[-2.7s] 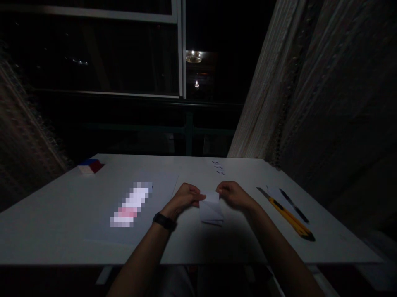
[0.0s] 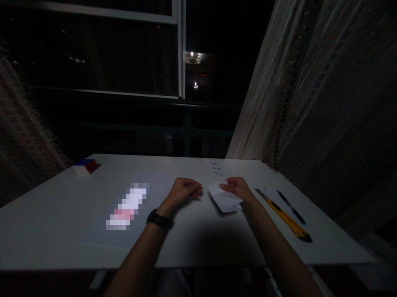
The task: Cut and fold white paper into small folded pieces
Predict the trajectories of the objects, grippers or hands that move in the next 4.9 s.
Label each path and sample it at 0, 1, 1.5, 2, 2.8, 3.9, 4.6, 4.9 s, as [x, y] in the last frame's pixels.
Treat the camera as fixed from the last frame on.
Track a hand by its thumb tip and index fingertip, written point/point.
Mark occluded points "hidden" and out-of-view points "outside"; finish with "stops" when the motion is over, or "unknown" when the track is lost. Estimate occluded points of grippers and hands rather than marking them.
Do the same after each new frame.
folded white paper: [225, 199] [208, 197] [208, 197] [206, 202] [206, 198] [205, 198] [208, 198] [209, 201]
left hand: [204, 186]/[202, 189] [201, 187]/[204, 188] [207, 194]/[203, 187] [207, 197]/[203, 192] [206, 193]/[204, 190] [205, 198]/[202, 189] [203, 200]/[201, 188] [202, 202]/[203, 191]
right hand: [220, 186]/[226, 188] [217, 191]/[213, 189] [208, 193]/[211, 187] [207, 192]/[209, 194] [207, 198]/[208, 189] [208, 200]/[207, 185] [212, 201]/[210, 186] [213, 202]/[211, 186]

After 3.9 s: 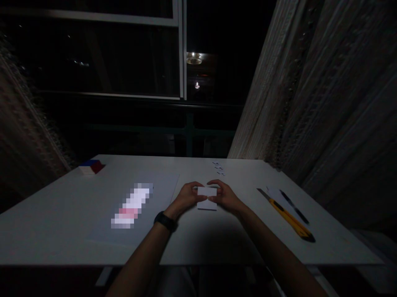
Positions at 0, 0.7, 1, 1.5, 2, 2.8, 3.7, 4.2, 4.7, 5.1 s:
left hand: [207, 198]/[204, 189] [205, 200]/[203, 188] [204, 202]/[205, 191] [206, 203]/[205, 192] [203, 199]/[204, 187] [204, 188]/[203, 191] [205, 188]/[202, 187] [208, 194]/[208, 191] [204, 191]/[204, 193] [208, 192]/[207, 194]
right hand: [209, 200]/[209, 185] [214, 201]/[212, 186] [215, 201]/[213, 187] [217, 203]/[212, 187] [221, 199]/[214, 182] [214, 190]/[211, 180] [211, 204]/[207, 200] [210, 197]/[211, 200] [213, 199]/[213, 200] [211, 193]/[213, 198]

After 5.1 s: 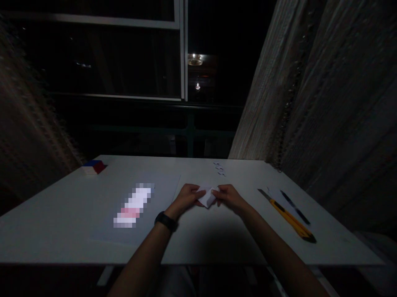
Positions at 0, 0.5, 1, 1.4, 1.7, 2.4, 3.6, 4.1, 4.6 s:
left hand: [209, 192]/[207, 194] [212, 204]/[211, 195] [209, 198]/[206, 184] [206, 188]/[202, 190] [208, 191]/[205, 189] [206, 189]/[204, 186] [206, 192]/[204, 185] stops
right hand: [212, 193]/[214, 198] [208, 195]/[213, 188] [208, 192]/[208, 182] [208, 193]/[206, 184] [208, 196]/[205, 187] [212, 189]/[208, 187] [213, 194]/[210, 184] [216, 192]/[211, 186] [214, 191]/[210, 188]

